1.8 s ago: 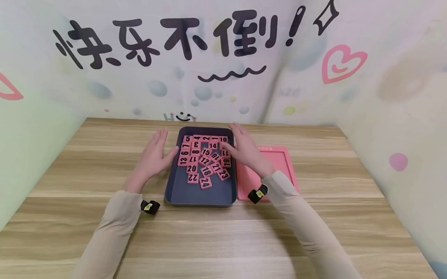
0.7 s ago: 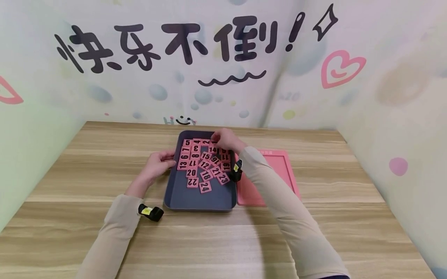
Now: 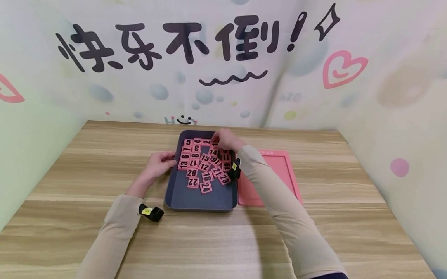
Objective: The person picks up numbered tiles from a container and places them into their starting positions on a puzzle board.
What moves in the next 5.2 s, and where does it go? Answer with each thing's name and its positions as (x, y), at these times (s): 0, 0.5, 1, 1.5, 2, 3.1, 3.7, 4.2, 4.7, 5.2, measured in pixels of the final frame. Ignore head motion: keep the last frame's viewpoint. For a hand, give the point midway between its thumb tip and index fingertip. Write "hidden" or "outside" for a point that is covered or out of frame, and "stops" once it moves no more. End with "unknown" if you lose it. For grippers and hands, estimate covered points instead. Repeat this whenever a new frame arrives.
pink number 1 tile: (215, 143) (215, 143) (221, 138) (229, 140) (240, 148) (244, 157) stops
right hand: (214, 144) (214, 142) (219, 140) (227, 141) (239, 148) (245, 161) (247, 161) (247, 159) (228, 139) (209, 136)

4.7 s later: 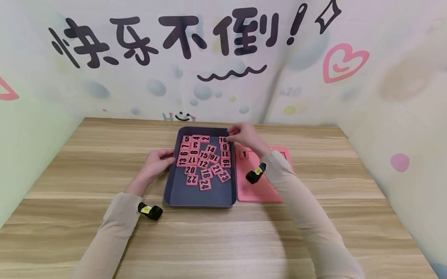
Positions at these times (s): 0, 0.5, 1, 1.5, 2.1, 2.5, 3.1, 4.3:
pink number 2 tile: (205, 139) (205, 139) (205, 139) (205, 140) (206, 140) (209, 135) (226, 134) (257, 153)
right hand: (227, 136) (208, 133) (205, 137) (204, 140) (206, 141) (209, 137) (226, 136) (259, 154)

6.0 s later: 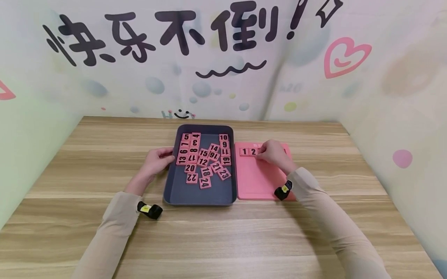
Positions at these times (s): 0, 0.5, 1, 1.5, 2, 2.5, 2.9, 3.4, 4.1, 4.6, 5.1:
right hand: (257, 157) (252, 145) (227, 134) (205, 132) (196, 137) (196, 141) (196, 144) (196, 143) (195, 145) (196, 145) (203, 139)

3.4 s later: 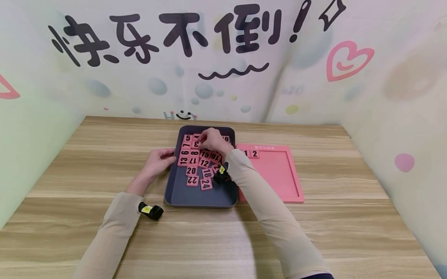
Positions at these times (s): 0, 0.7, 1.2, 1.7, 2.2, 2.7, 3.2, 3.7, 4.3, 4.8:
pink number 3 tile: (196, 144) (196, 145) (196, 145) (203, 138) (220, 136) (240, 139) (256, 144) (264, 154) (268, 160) (268, 161)
right hand: (197, 144) (197, 146) (198, 146) (204, 140) (222, 137) (241, 141) (257, 146) (265, 156) (270, 165) (269, 165)

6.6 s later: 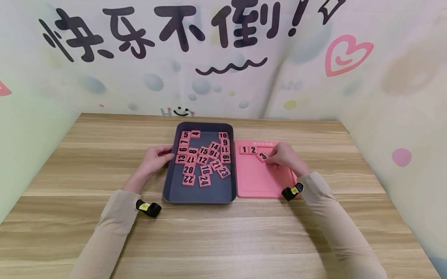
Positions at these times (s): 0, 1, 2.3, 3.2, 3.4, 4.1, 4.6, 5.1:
right hand: (267, 162) (264, 160) (266, 157) (241, 137) (226, 134) (198, 133) (195, 130) (194, 131)

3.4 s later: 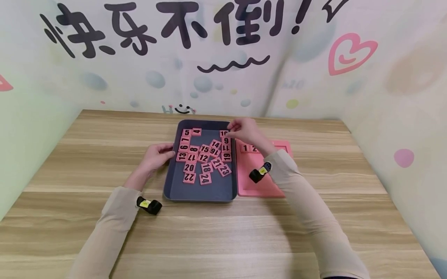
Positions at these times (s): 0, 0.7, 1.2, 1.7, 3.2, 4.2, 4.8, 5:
pink number 4 tile: (196, 132) (196, 132) (196, 131) (197, 131) (206, 130) (261, 137) (277, 147) (276, 150)
right hand: (227, 133) (199, 131) (196, 128) (195, 129) (207, 131) (261, 138) (274, 148) (274, 151)

